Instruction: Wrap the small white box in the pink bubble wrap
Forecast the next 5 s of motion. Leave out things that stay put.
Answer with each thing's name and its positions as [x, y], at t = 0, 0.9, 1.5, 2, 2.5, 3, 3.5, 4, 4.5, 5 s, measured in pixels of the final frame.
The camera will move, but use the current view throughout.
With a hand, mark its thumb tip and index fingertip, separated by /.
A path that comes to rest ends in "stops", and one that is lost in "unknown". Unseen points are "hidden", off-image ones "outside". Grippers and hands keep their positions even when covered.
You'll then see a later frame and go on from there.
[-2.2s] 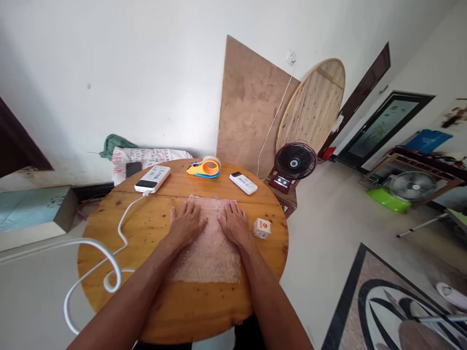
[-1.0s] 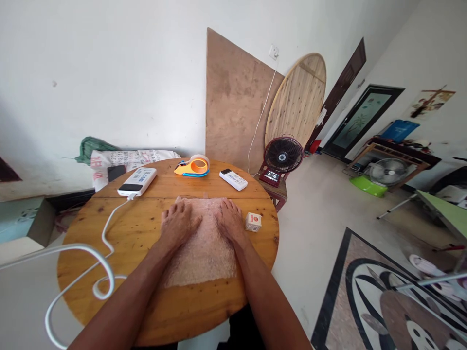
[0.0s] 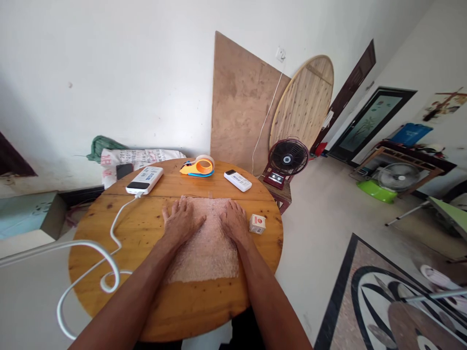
small white box: [258, 224] [258, 224] [255, 224] [175, 246] [216, 233] [209, 234] [206, 235] stops
pink bubble wrap sheet: [206, 241] [206, 241] [206, 241] [206, 241] [206, 241] [206, 241] [206, 241] [206, 241] [206, 241] [191, 255]
left hand: [202, 216]/[193, 204] [217, 265]/[220, 242] [217, 265]/[219, 243] [215, 265]/[216, 240] [186, 245]/[197, 238] [186, 251]/[194, 234] [186, 251]/[195, 231] [187, 251]/[196, 230] [182, 277]/[194, 266] [184, 269]/[188, 274]
right hand: [223, 213]/[226, 202] [224, 213]/[225, 204] [257, 227]/[256, 214] [182, 251]/[183, 237] [214, 241]/[215, 226] [213, 243]/[213, 225] [210, 243]/[211, 226] [209, 244]/[210, 227] [210, 246]/[211, 223] [218, 243]/[214, 223]

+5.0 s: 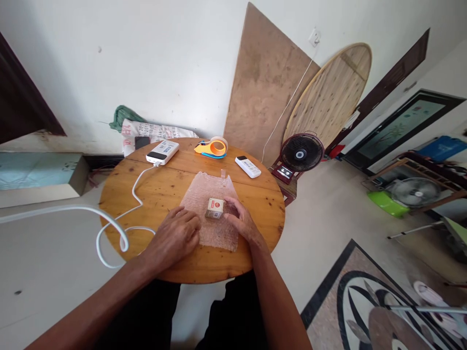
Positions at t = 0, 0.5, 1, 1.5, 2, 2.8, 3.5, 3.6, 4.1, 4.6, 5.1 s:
pink bubble wrap sheet: [209, 211] [212, 210] [219, 197] [218, 195] [215, 196] [216, 198] [214, 199] [216, 198] [214, 196] [208, 195] [197, 199]
left hand: [195, 230]/[197, 235] [196, 232]/[196, 238] [207, 200]/[207, 202] [215, 203]/[213, 201] [216, 204]/[211, 207] [216, 207]/[210, 211] [214, 206]/[213, 200] [214, 206]/[214, 200] [213, 205]/[215, 201] [201, 202]/[201, 193] [184, 205]/[175, 203]
right hand: [225, 216]/[224, 199] [225, 215]/[223, 199] [228, 212]/[228, 199] [228, 207]/[226, 204] [229, 210]/[227, 210] [227, 211]/[225, 208] [228, 209]/[231, 211] [228, 209]/[231, 210] [230, 209]/[225, 206] [215, 218]/[209, 212] [215, 215]/[210, 213]

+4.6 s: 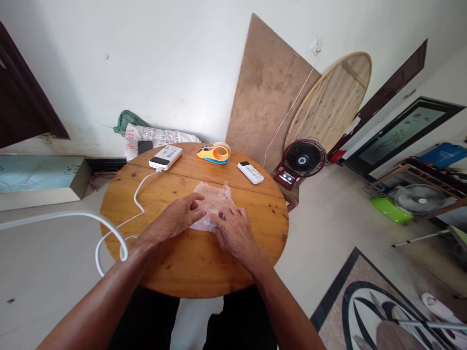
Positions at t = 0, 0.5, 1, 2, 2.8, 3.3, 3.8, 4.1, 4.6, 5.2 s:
pink bubble wrap sheet: [214, 206] [207, 207] [209, 207] [218, 204] [220, 203] [226, 211] stops
left hand: [205, 210]/[205, 201] [188, 213]/[179, 211] [191, 214]/[184, 223] [216, 213]/[212, 216] [218, 231]/[223, 229] [217, 231]/[224, 230] [216, 232]/[223, 231] [218, 231]/[223, 229] stops
right hand: [219, 227]/[213, 221] [219, 225]/[214, 223] [218, 224]/[213, 222] [221, 228]/[217, 219] [233, 219]/[225, 206] [228, 200]/[226, 190] [236, 218]/[237, 206] [237, 212]/[239, 205] [241, 199]/[240, 204] [235, 223]/[238, 225]

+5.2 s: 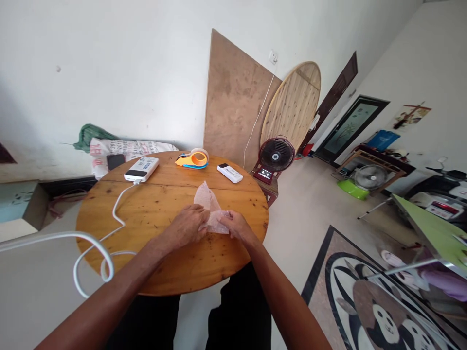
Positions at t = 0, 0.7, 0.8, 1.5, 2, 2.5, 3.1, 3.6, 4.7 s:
pink bubble wrap sheet: [212, 210] [205, 206] [204, 206] [199, 206] [198, 205] [201, 205] [205, 203] stops
left hand: [204, 226]/[205, 225] [199, 229]/[207, 223] [198, 230]/[207, 223] [194, 232]/[211, 220] [188, 233]/[205, 231] [203, 217]/[201, 220] [200, 220]/[202, 220] [200, 222]/[204, 221] [201, 221]/[211, 213]
right hand: [218, 219]/[221, 220] [211, 214]/[213, 216] [210, 212]/[211, 213] [209, 214]/[206, 216] [208, 216]/[203, 217] [206, 217]/[199, 209] [210, 200]/[213, 195] [216, 191]/[215, 195] [209, 202]/[204, 200]

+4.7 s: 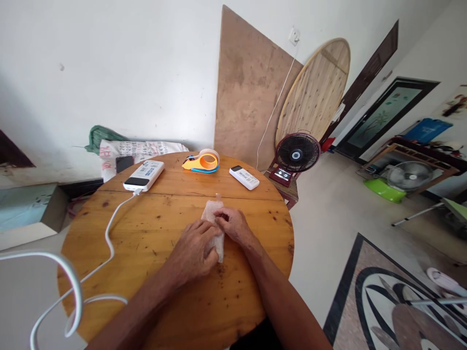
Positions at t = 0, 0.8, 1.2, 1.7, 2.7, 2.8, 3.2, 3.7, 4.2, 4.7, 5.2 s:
pink bubble wrap sheet: [215, 226] [216, 225] [215, 225] [216, 225] [213, 236] [211, 239] [210, 254] [206, 255] [208, 261] [214, 258] [211, 256]
left hand: [210, 250]/[223, 237] [208, 251]/[222, 238] [210, 250]/[221, 241] [210, 249]/[220, 239] [208, 247]/[204, 226] [208, 247]/[201, 221] [208, 249]/[209, 235] [193, 264]/[200, 248] [201, 255]/[215, 236] [214, 253]/[220, 247] [213, 253]/[222, 241]
right hand: [220, 219]/[213, 216] [217, 209]/[220, 211] [219, 210]/[222, 212] [219, 207]/[225, 210] [218, 229]/[221, 228] [218, 236]/[219, 235] [217, 256]/[209, 257] [218, 267]/[209, 262] [222, 266]/[207, 261] [222, 247]/[219, 248] [212, 262]/[214, 240]

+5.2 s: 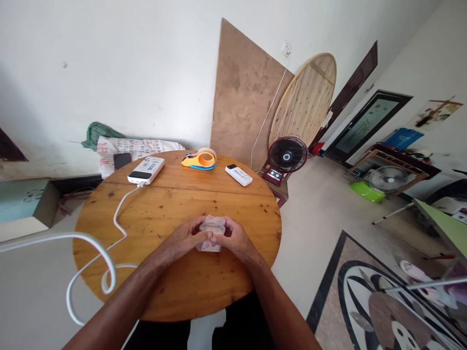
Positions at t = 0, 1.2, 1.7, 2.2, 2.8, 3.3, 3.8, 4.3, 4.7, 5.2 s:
left hand: [213, 231]/[220, 224] [212, 228]/[215, 229] [212, 227]/[215, 228] [211, 224]/[213, 229] [207, 219]/[210, 217] [207, 221]/[212, 221] [210, 222]/[211, 222] [210, 225]/[210, 220] [209, 226]/[207, 212] [205, 227]/[205, 211]
right hand: [212, 238]/[212, 223] [212, 234]/[208, 223] [220, 221]/[214, 221] [216, 229]/[209, 226] [218, 235]/[212, 224] [216, 234]/[210, 227] [218, 236]/[210, 230] stops

